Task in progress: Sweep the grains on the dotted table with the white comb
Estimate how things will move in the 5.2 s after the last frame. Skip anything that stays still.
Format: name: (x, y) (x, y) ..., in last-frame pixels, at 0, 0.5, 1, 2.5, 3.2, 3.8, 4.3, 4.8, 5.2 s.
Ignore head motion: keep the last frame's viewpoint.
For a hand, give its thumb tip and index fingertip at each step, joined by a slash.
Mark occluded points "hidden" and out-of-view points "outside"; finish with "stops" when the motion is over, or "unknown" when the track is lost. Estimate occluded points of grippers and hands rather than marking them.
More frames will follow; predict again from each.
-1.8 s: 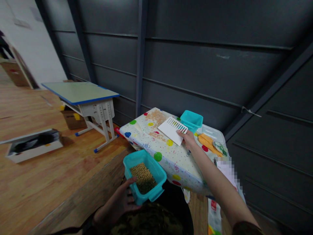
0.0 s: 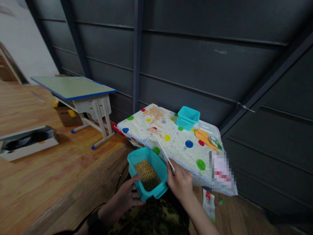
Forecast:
white slotted plastic comb: (165, 155) (170, 142) (166, 139) (169, 146) (168, 145) (166, 146) (168, 147) (170, 149) (170, 149)
teal plastic container with beans: (148, 173) (145, 170) (143, 168) (145, 169) stops
left hand: (139, 175)/(143, 180) (138, 171)/(141, 176) stops
right hand: (171, 165)/(166, 161) (177, 151)/(173, 148) (173, 146)/(170, 144) (176, 151)/(173, 150) (175, 149)/(172, 149) (172, 151)/(170, 150) (174, 151)/(172, 150) (175, 152)/(174, 153) (175, 153)/(175, 158)

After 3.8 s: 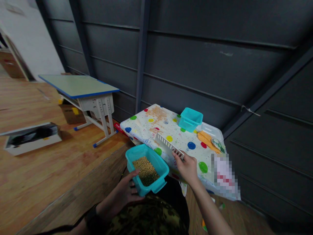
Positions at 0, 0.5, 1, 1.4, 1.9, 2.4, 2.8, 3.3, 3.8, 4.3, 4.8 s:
white slotted plastic comb: (169, 148) (170, 148) (172, 150) (173, 150) (176, 148) (176, 150) (175, 151) (175, 153) (172, 145) (170, 145) (167, 145)
right hand: (175, 152)/(172, 151) (176, 153)/(174, 152) (177, 154)/(176, 155) (178, 155)/(177, 160) (182, 153)/(185, 162) (181, 154)/(185, 164) (181, 154)/(187, 166) (181, 157)/(183, 166) (177, 150)/(178, 158) (174, 149)/(177, 160) (172, 148)/(175, 159)

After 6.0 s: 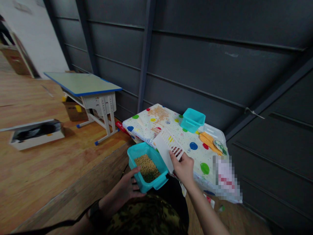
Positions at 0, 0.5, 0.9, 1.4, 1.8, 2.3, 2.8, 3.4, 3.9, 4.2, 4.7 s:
white slotted plastic comb: (168, 149) (170, 149) (172, 141) (180, 131) (179, 128) (180, 130) (171, 122) (165, 124) (163, 127) stops
teal plastic container with beans: (148, 167) (148, 167) (148, 166) (147, 167) (147, 166) (146, 166) (145, 165) (143, 165) stops
left hand: (141, 167)/(143, 173) (140, 167)/(144, 173) (140, 166)/(144, 172) (139, 167)/(143, 171) (139, 167)/(143, 170) (137, 166)/(142, 170) (137, 166)/(141, 171) (136, 166)/(139, 170) (135, 165)/(139, 167) stops
right hand: (171, 149)/(171, 155) (174, 152)/(173, 155) (177, 143)/(178, 145) (184, 132)/(186, 131) (184, 129)/(185, 130) (184, 131)/(185, 132) (174, 124)/(176, 129) (169, 128)/(168, 128) (168, 129)/(166, 129) (169, 130)/(167, 130) (169, 130)/(168, 134)

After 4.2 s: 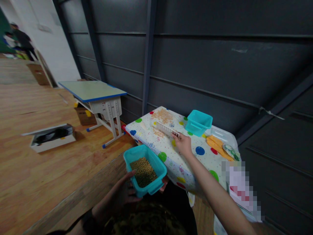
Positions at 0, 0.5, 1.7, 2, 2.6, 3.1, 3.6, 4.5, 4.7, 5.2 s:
white slotted plastic comb: (167, 131) (167, 132) (164, 134) (163, 135) (163, 135) (162, 134) (160, 135) stops
right hand: (173, 134)/(171, 134) (173, 134)/(172, 138) (169, 136)/(170, 142) (169, 137)/(168, 140) (168, 137)/(172, 145) (167, 137)/(171, 145) (165, 138)/(171, 146) (165, 138)/(170, 148) stops

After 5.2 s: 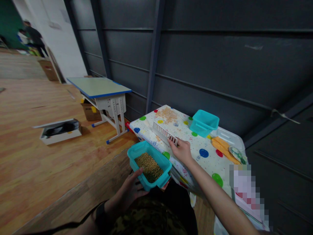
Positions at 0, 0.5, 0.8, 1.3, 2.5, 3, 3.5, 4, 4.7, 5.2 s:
white slotted plastic comb: (164, 135) (163, 136) (164, 136) (164, 138) (163, 146) (165, 147) (162, 141) (165, 148) (167, 143) (163, 144)
right hand: (169, 139)/(172, 148) (168, 140)/(172, 149) (168, 141)/(171, 150) (167, 144)/(166, 145) (167, 155)/(164, 153) (168, 155)/(165, 154) (166, 150)/(164, 147) (168, 153)/(167, 159) (170, 147)/(170, 153) (168, 150)/(164, 149)

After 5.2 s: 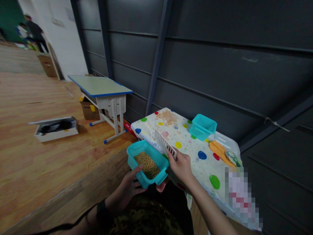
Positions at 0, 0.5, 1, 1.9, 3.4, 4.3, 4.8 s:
white slotted plastic comb: (165, 145) (177, 143) (173, 143) (172, 135) (181, 127) (174, 132) (175, 133)
right hand: (169, 151)/(165, 150) (181, 148)/(181, 151) (179, 144)/(179, 144) (177, 135)/(179, 134) (185, 129)/(186, 131) (179, 134)/(182, 142) (180, 137)/(180, 141)

